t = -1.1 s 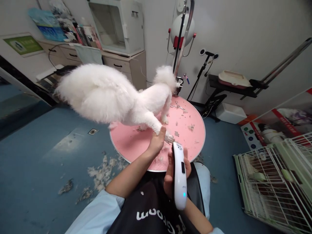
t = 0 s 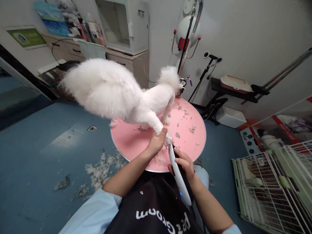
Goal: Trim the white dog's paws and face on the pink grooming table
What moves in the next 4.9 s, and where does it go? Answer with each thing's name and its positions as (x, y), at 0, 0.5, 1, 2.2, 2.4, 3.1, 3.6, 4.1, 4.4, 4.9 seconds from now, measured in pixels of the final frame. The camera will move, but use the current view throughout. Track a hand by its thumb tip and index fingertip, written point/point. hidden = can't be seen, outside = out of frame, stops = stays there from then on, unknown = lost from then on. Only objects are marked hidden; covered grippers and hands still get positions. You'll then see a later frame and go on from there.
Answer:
white and black pet clipper: (179, 175) (186, 161) (192, 169) (190, 180) (192, 179) (198, 166) (194, 162) (197, 160) (200, 158) (192, 161)
right hand: (169, 165)/(174, 162) (173, 162)/(171, 147) (179, 163)/(184, 158) (182, 176)/(187, 165) (182, 173)/(187, 164) (200, 163)/(192, 153) (199, 159)/(189, 151) (196, 158)/(189, 151) (197, 155)/(191, 149) (187, 162)/(189, 149)

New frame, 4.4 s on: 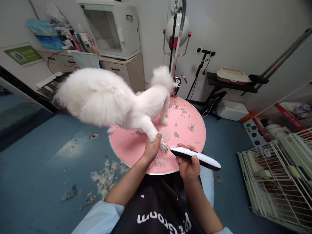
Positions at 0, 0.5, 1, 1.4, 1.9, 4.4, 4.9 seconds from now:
white and black pet clipper: (195, 158) (188, 161) (178, 181) (184, 165) (181, 177) (199, 145) (185, 134)
white fluffy dog: (132, 107) (132, 107) (131, 108) (131, 108) (129, 108) (141, 107) (142, 103)
left hand: (161, 132)/(162, 140) (160, 132)/(160, 139) (164, 135)/(161, 145) (161, 137)/(156, 144) (159, 136)/(153, 142) (174, 103)/(173, 109) (178, 104)/(177, 111)
right hand: (192, 154)/(186, 149) (182, 164)/(184, 150) (170, 171)/(169, 166) (171, 165)/(169, 152) (168, 173)/(171, 161) (201, 141)/(194, 141) (188, 130)/(183, 130)

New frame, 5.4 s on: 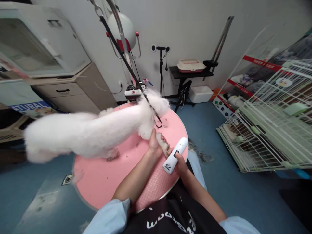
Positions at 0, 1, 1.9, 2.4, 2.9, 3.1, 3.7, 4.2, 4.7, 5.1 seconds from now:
white and black pet clipper: (175, 155) (194, 169) (195, 182) (186, 185) (193, 163) (190, 158) (189, 179) (186, 186) (181, 180) (185, 181)
white fluffy dog: (102, 132) (123, 126) (125, 127) (125, 123) (127, 121) (128, 121) (128, 120) stops
left hand: (154, 129)/(160, 136) (164, 140)/(162, 140) (159, 137)/(157, 139) (157, 138)/(156, 139) (154, 138)/(153, 137) stops
right hand: (175, 154)/(170, 155) (176, 166)/(184, 159) (176, 182)/(180, 170) (172, 183)/(174, 172) (181, 166)/(183, 155) (183, 163)/(181, 151) (172, 171)/(180, 163) (169, 180)/(179, 167) (172, 179)/(172, 170) (171, 176)/(173, 166)

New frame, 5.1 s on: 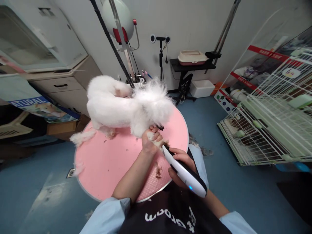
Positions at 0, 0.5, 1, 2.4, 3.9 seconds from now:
white and black pet clipper: (184, 172) (191, 150) (187, 144) (189, 151) (180, 146)
white fluffy dog: (124, 110) (119, 108) (113, 107) (100, 105) (97, 104)
right hand: (170, 167)/(172, 157) (184, 153)/(186, 144) (181, 148)/(181, 139) (181, 159)/(178, 149) (168, 151)/(170, 142)

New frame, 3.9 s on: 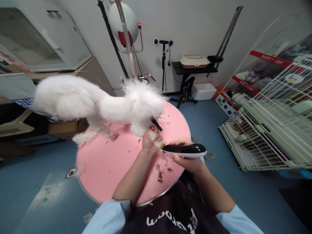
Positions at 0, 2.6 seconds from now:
white and black pet clipper: (185, 150) (173, 163)
white fluffy dog: (103, 105) (93, 105)
left hand: (157, 131)/(153, 129) (152, 117)/(159, 123)
right hand: (172, 154)/(174, 145) (160, 159)/(171, 149)

